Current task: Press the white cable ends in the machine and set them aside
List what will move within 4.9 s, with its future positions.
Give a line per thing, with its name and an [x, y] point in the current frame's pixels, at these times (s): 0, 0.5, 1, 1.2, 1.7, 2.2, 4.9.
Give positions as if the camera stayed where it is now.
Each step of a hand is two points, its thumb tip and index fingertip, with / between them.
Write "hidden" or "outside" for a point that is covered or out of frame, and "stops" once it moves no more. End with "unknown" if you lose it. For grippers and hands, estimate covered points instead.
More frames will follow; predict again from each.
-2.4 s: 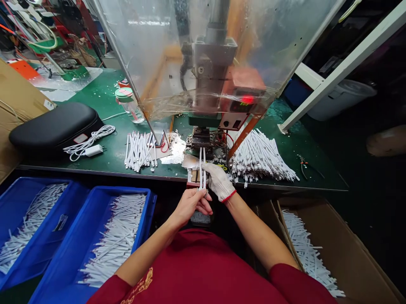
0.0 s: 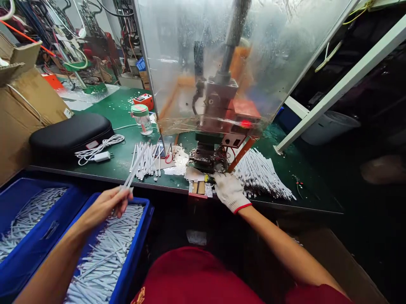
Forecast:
scraper with yellow and black handle: [205, 177] [221, 175] [212, 172] [222, 175] [220, 161] [217, 159] [205, 181]
left hand: [131, 189]/[131, 199] [170, 176]/[167, 179] [173, 173]/[170, 180] [173, 173]/[171, 180] [174, 173]/[171, 180] [173, 174]/[171, 181] [170, 173]/[168, 178]
right hand: [217, 183]/[214, 179] [231, 189]/[234, 182] [222, 184]/[222, 176] [236, 187]/[236, 178] [233, 169]/[234, 162] [232, 166]/[234, 161] unknown

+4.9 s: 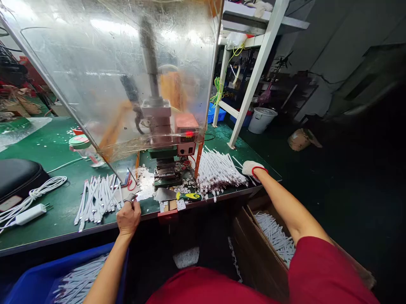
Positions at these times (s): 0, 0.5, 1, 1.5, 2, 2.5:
pair of white cables: hidden [236, 167] [184, 188] [176, 195] [170, 195] [171, 193]
left hand: [136, 199]/[135, 207] [145, 202]/[147, 199] [181, 218]/[186, 220] [179, 222]/[184, 227] [176, 216]/[181, 222] [176, 212]/[183, 226]

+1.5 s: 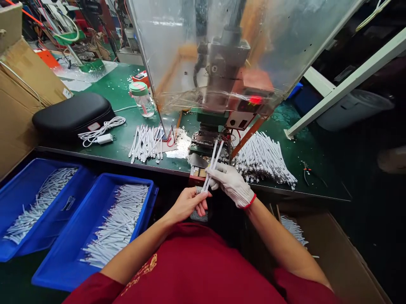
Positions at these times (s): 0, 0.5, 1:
left hand: [209, 191]/[211, 196] [208, 184]/[210, 191] [208, 181]/[210, 195]
right hand: [208, 170]/[207, 173] [205, 161]/[201, 166] [205, 160]/[201, 165]

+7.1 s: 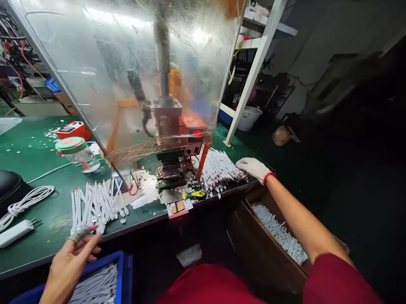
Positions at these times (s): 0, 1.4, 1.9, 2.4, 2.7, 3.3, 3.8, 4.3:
pair of white cables: hidden hidden [201, 198] [196, 208] [186, 202] [177, 198] stops
left hand: [104, 234]/[97, 229] [185, 244]/[187, 237] [195, 233]/[191, 244] [197, 235]/[194, 245] [195, 227]/[199, 228] [187, 217]/[195, 227] stops

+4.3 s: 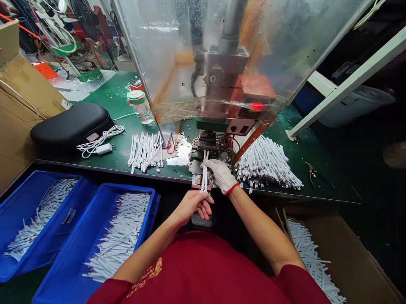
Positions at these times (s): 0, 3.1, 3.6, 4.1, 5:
pair of white cables: hidden hidden hidden [289, 142] [235, 183]
right hand: [204, 160]/[202, 166] [232, 205]/[223, 201] [283, 152]/[286, 154] [291, 152]/[291, 156] [236, 183]/[235, 186]

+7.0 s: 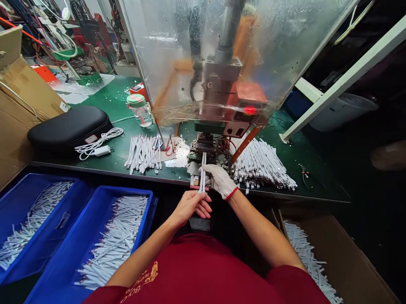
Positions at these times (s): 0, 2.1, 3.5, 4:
pair of white cables: [203, 172] [196, 212] hidden [207, 214]
left hand: [208, 190]/[210, 201] [183, 235]/[182, 252] unknown
right hand: [202, 166]/[201, 170] [269, 141]/[261, 150] [226, 206]/[223, 206] [211, 207]/[207, 211]

